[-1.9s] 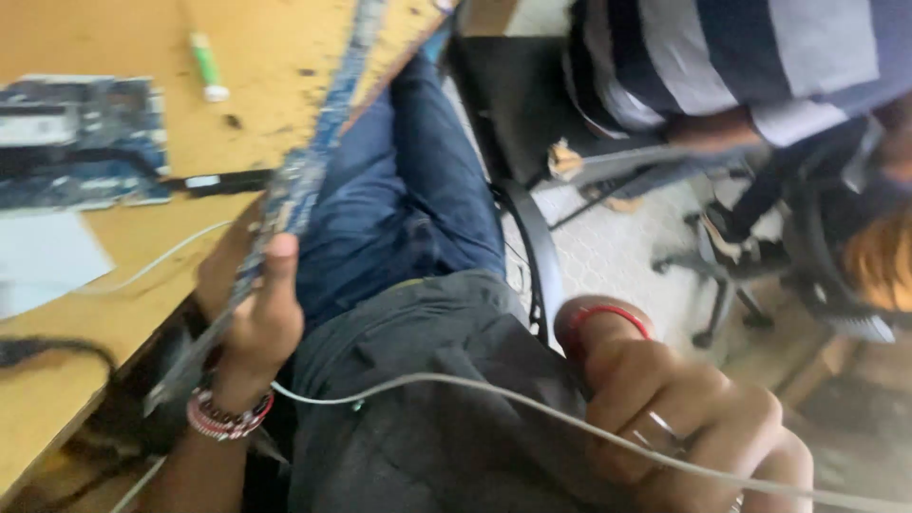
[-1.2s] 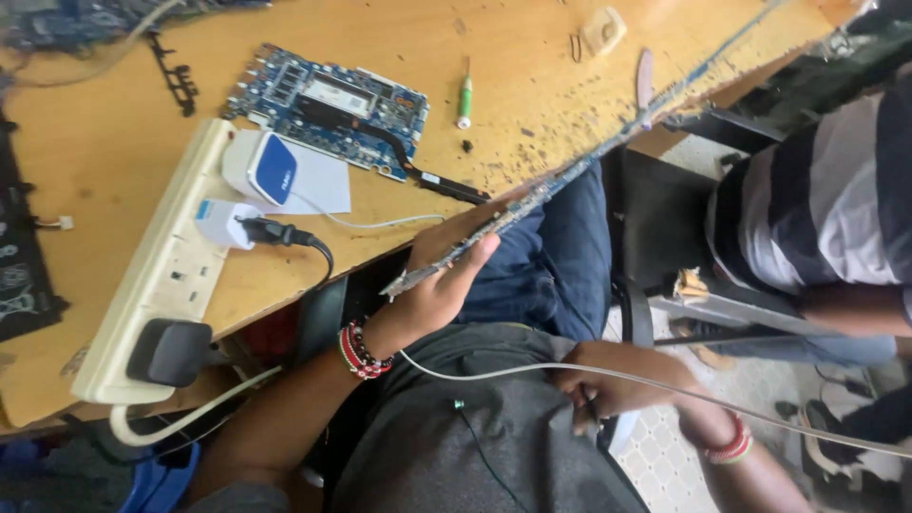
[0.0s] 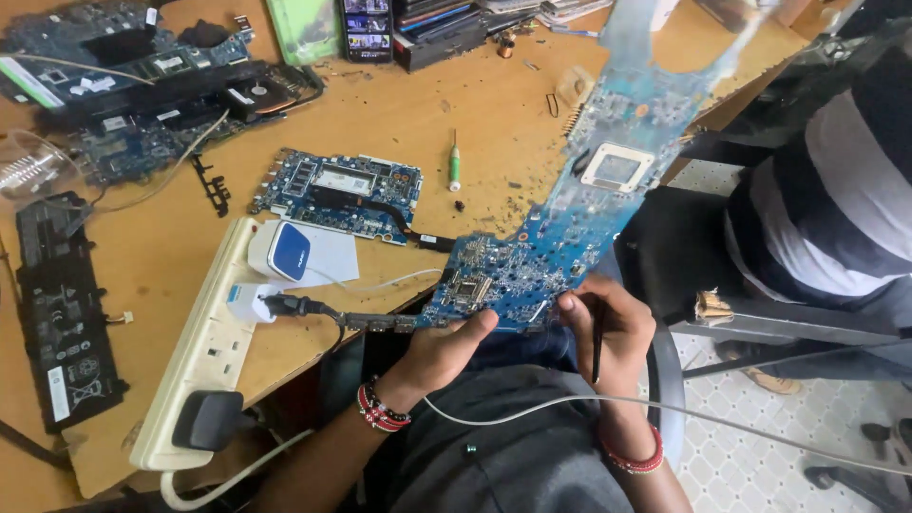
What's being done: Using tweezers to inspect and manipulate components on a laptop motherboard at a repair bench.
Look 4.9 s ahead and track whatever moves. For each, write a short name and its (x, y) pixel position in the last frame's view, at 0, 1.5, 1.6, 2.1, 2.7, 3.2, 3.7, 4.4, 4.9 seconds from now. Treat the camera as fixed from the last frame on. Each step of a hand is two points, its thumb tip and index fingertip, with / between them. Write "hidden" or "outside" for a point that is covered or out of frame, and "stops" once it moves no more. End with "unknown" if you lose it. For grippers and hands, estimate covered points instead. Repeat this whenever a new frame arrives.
large blue L-shaped laptop motherboard: (567, 228) (531, 221) (528, 217) (507, 210) (500, 210) (502, 212) (502, 218) (510, 224) (501, 222)
black metal tweezers: (597, 339) (601, 337) (605, 338) (596, 320) (599, 339) stops
left hand: (475, 328)/(486, 304) (500, 361)/(467, 371) (492, 359)/(463, 369) (478, 354)/(480, 326) (474, 350)/(472, 324) (479, 354)/(475, 328) (470, 376)/(478, 331) (471, 365)/(473, 339) (461, 359)/(470, 357)
right hand: (563, 298)/(564, 296) (567, 313)/(591, 308) (574, 313)/(593, 307) (568, 311)/(575, 299) (563, 318)/(571, 312) (551, 313)/(558, 315) (549, 312)/(556, 318) (552, 309)/(556, 311) (556, 312)/(561, 312)

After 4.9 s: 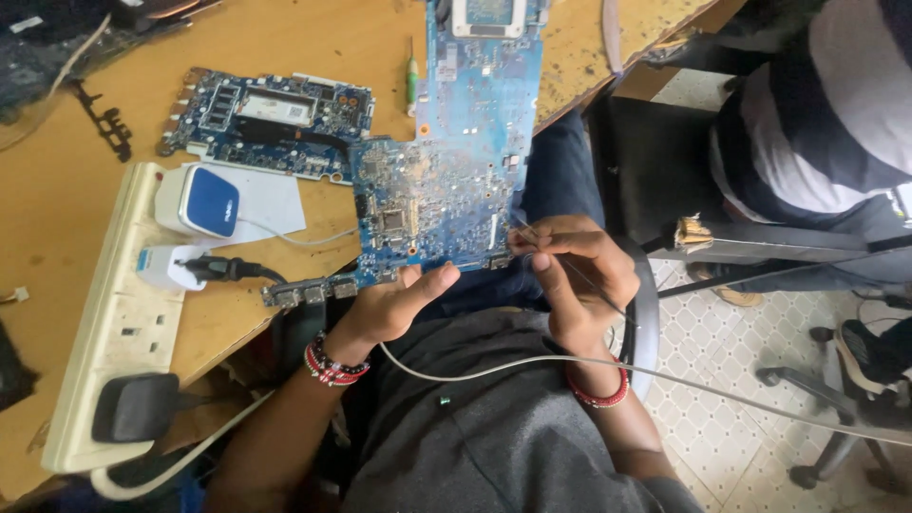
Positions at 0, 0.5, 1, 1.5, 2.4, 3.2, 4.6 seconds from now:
large blue L-shaped laptop motherboard: (467, 143) (452, 140) (449, 143) (444, 143) (488, 165) (490, 160) (506, 168)
black metal tweezers: (576, 274) (577, 278) (582, 277) (588, 271) (593, 283) (598, 271) (586, 263)
left hand: (430, 300)/(440, 297) (405, 278)/(443, 269) (401, 278)/(438, 270) (410, 281)/(433, 281) (413, 295)/(450, 285) (496, 307)/(478, 261) (470, 289)/(495, 249)
right hand: (530, 250)/(536, 248) (529, 244)/(531, 244) (539, 243)/(541, 244) (552, 238)/(543, 234) (528, 232)/(527, 244) (544, 225)/(533, 233) (530, 232)/(534, 230)

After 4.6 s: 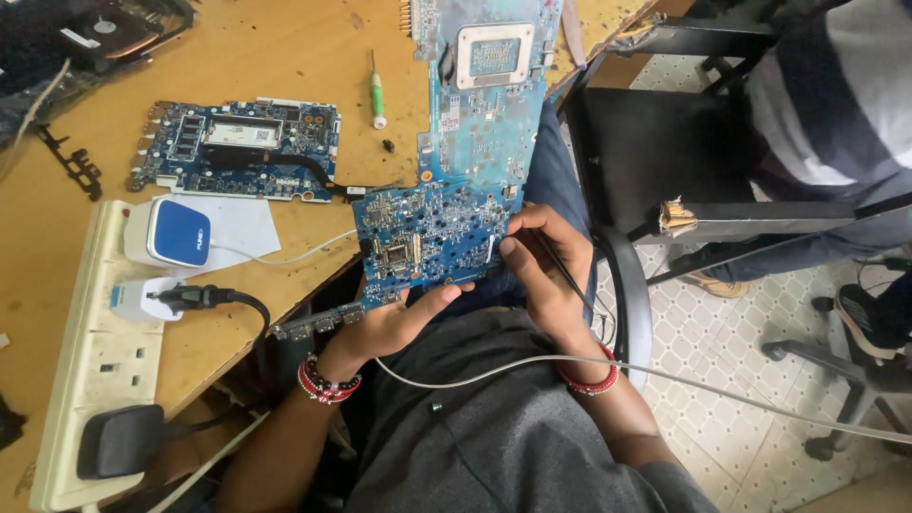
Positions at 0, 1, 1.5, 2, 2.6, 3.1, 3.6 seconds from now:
large blue L-shaped laptop motherboard: (472, 177) (467, 174) (457, 168) (439, 153) stops
black metal tweezers: (559, 264) (560, 278) (565, 266) (580, 279) (578, 268) stops
left hand: (447, 300)/(472, 257) (461, 302)/(473, 253) (451, 301)/(462, 261) (438, 319)/(443, 309) (440, 313)/(449, 304) (446, 305)/(449, 287) (443, 313)/(446, 286)
right hand: (501, 238)/(504, 236) (505, 233)/(506, 233) (526, 226)/(512, 214) (540, 253)/(521, 225) (514, 250)/(532, 250) stops

